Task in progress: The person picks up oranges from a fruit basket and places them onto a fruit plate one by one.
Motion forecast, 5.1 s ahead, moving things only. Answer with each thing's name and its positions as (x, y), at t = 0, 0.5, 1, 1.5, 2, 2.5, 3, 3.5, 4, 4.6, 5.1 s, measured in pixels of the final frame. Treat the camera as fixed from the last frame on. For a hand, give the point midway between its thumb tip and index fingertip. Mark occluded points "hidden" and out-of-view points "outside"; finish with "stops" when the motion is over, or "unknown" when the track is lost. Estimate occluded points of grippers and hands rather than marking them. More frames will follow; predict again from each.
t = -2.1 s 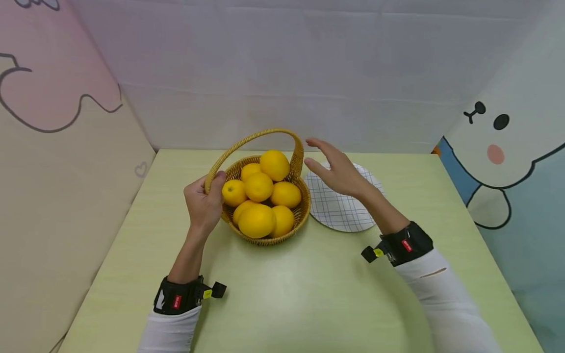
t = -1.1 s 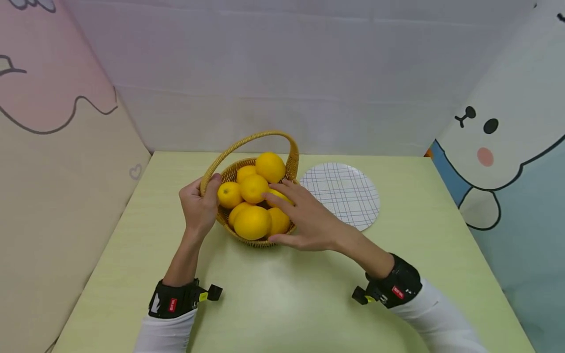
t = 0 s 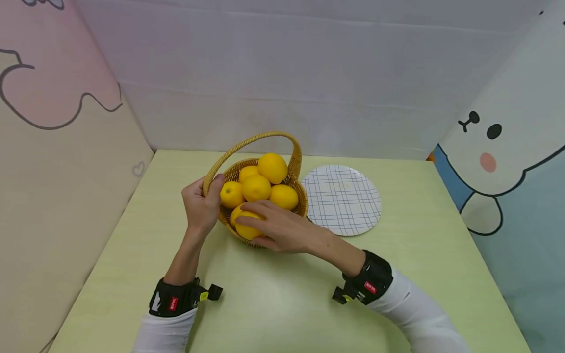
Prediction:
yellow orange: (253, 223) (253, 223) (253, 223) (269, 216) (303, 190) (329, 165) (340, 156) (339, 159) (337, 163) stops
right hand: (244, 233) (243, 233) (245, 233) (261, 224) (295, 195) (322, 166) (334, 154) (334, 156) (333, 158) stops

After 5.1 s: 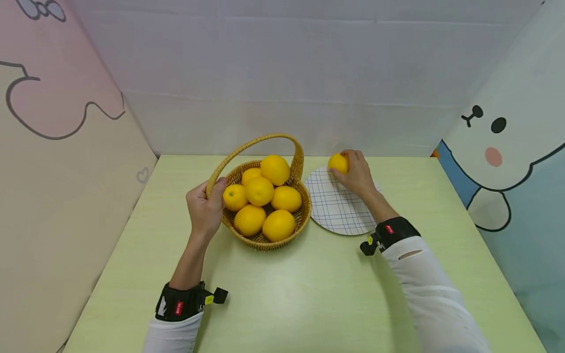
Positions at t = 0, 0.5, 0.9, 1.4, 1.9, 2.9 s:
right hand: (336, 162) (336, 162) (334, 163) (335, 158) (337, 166) (301, 189)

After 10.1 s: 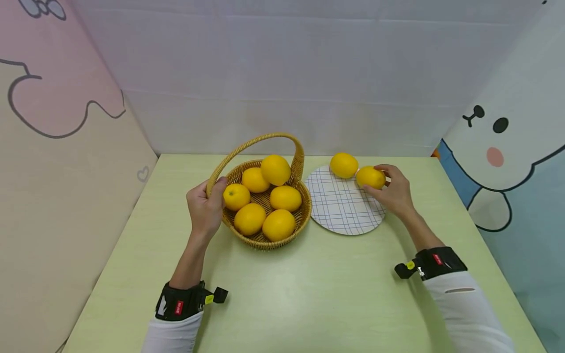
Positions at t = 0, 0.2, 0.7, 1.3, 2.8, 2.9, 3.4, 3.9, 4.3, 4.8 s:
right hand: (370, 177) (370, 177) (372, 178) (370, 178) (364, 170) (359, 172) (326, 182) (294, 192) (273, 193) (260, 179)

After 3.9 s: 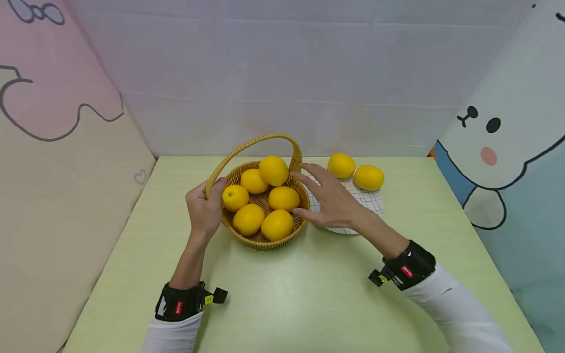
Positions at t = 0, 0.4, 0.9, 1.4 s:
right hand: (292, 193) (271, 193) (258, 180) (255, 174)

